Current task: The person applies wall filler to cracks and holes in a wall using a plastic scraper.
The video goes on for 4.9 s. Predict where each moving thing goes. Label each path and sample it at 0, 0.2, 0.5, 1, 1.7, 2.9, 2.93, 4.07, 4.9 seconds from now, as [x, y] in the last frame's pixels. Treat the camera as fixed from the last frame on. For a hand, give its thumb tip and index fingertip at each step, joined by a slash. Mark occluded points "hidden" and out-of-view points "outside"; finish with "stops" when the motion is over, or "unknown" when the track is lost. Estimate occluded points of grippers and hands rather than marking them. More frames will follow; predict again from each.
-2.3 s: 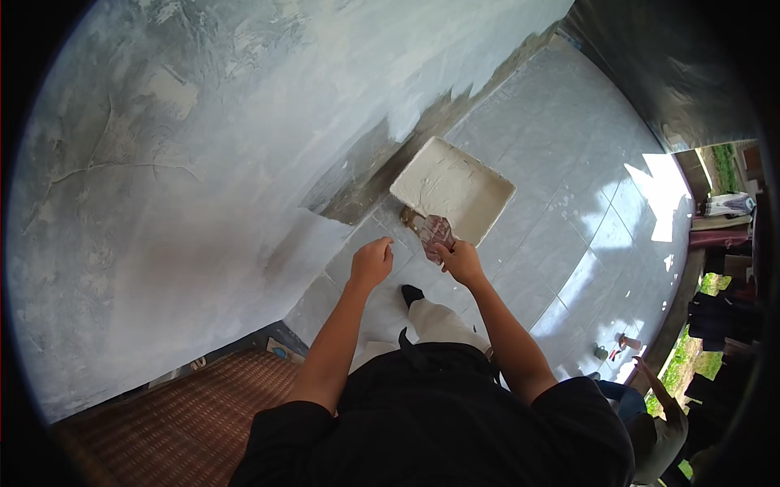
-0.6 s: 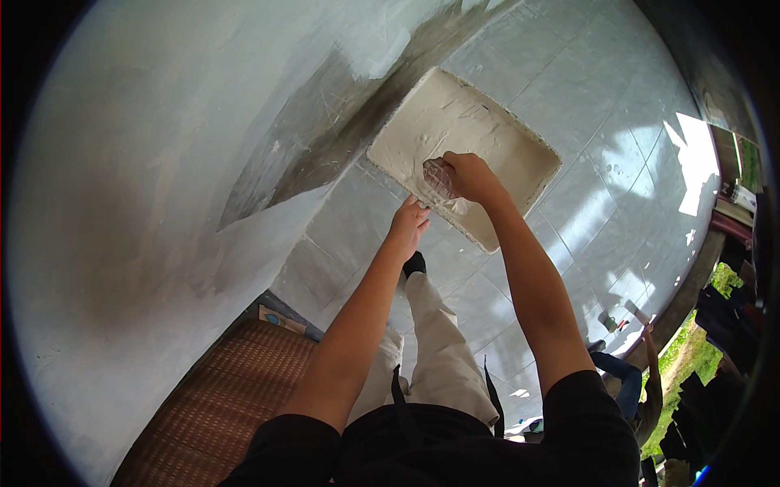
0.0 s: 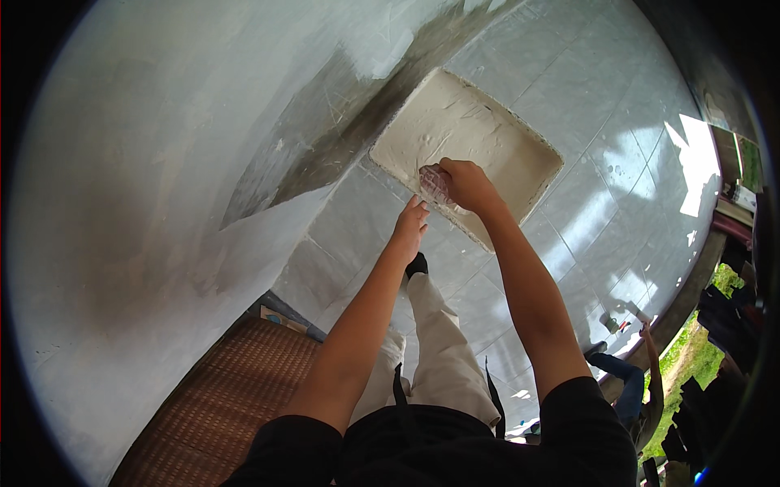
red plastic scraper: [435, 184] [442, 179] [450, 172] [472, 151] hidden hidden hidden hidden hidden
right hand: [442, 175]/[442, 173] [450, 170]/[449, 167] [463, 164]/[464, 166] [486, 164]/[481, 158] unknown

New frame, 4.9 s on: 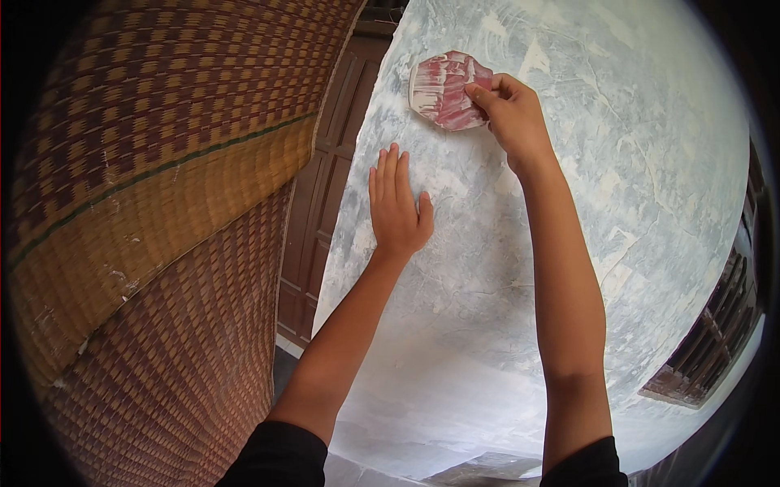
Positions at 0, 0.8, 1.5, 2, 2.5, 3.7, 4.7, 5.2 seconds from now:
red plastic scraper: [451, 90] [449, 47] [455, 47] [463, 51] [475, 45] [485, 56] [485, 91] [495, 84]
right hand: [465, 90]/[473, 97] [451, 24]/[455, 27] [454, 25]/[462, 33] [470, 29]/[471, 34] [481, 27]/[486, 35] [498, 40]/[499, 49] [502, 88]/[506, 100] [508, 81]/[514, 97]

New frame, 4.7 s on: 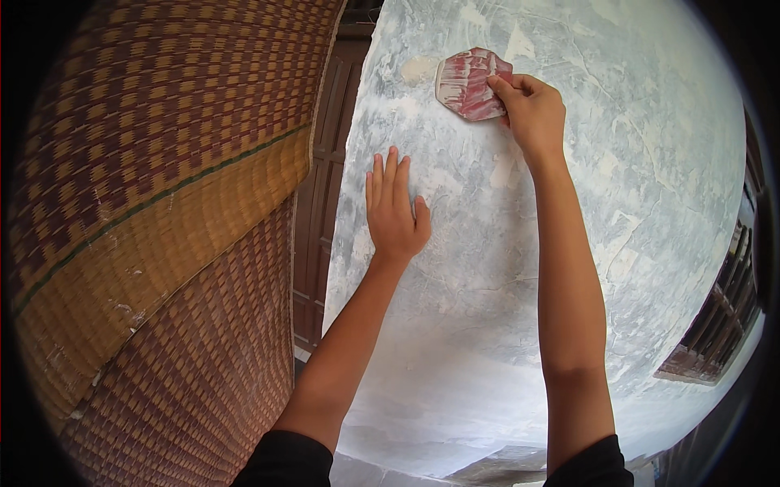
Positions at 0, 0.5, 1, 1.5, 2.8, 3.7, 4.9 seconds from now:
red plastic scraper: [473, 84] [482, 76] [485, 65] [496, 60] [571, 202] outside outside
right hand: [490, 79]/[495, 91] [495, 71]/[502, 87] [500, 56]/[503, 70] [512, 50]/[515, 62] [594, 204]/[588, 214] outside outside

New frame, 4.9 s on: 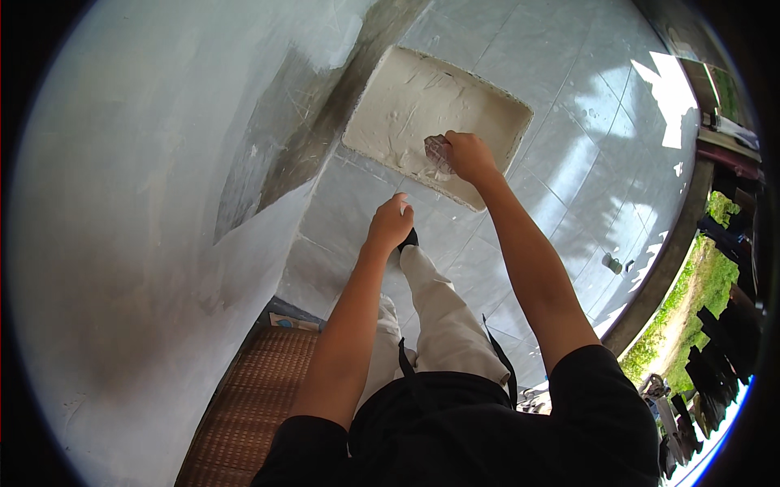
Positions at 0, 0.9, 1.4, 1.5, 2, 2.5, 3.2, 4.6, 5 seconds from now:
red plastic scraper: [440, 152] [437, 150] [452, 139] [459, 130] outside hidden hidden hidden hidden
left hand: [408, 207]/[405, 195] [403, 234]/[401, 225] [394, 232]/[391, 220] [396, 221]/[394, 203] [292, 203]/[283, 158] unknown
right hand: [445, 146]/[447, 146] [445, 140]/[448, 139] [471, 134]/[465, 140] [481, 129]/[474, 135] outside unknown

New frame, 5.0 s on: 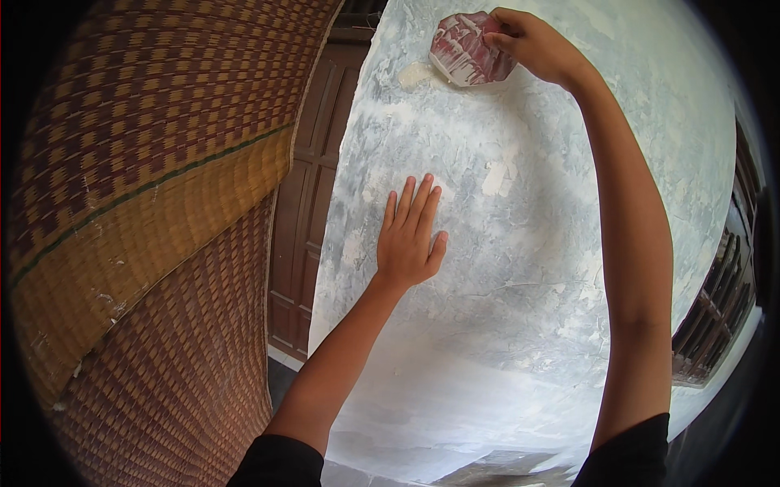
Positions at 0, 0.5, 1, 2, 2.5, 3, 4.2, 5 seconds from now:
red plastic scraper: [472, 49] [465, 54] [474, 55] [462, 63] [476, 57] [473, 54] [502, 68] [481, 101]
right hand: [492, 36]/[488, 36] [471, 34]/[469, 39] [478, 32]/[479, 35] [472, 38]/[470, 40] [484, 39]/[483, 42] [486, 34]/[484, 38] [510, 48]/[511, 54] [486, 138]/[485, 134]

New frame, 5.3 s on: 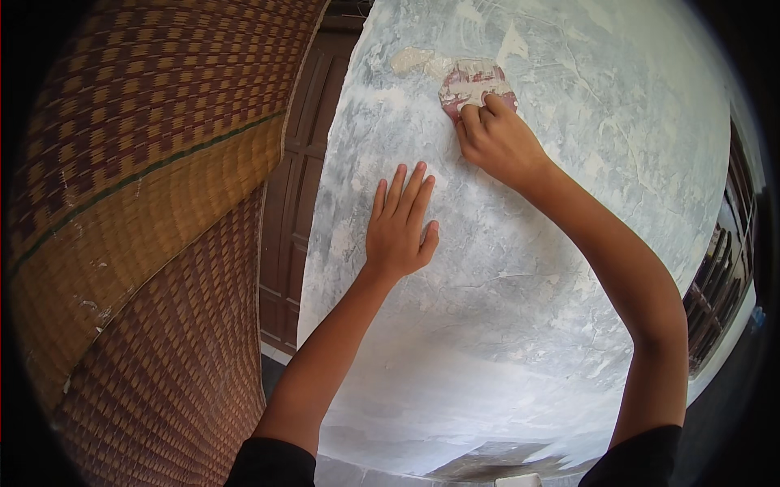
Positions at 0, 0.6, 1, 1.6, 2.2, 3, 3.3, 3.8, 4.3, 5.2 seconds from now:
red plastic scraper: [477, 89] [502, 81] [493, 88] [522, 105] [569, 220] [576, 454] outside outside outside outside
right hand: [478, 130]/[482, 129] [524, 87]/[523, 100] [514, 90]/[519, 104] [541, 103]/[543, 118] [593, 217]/[590, 236] [585, 454]/[580, 461] outside outside outside outside

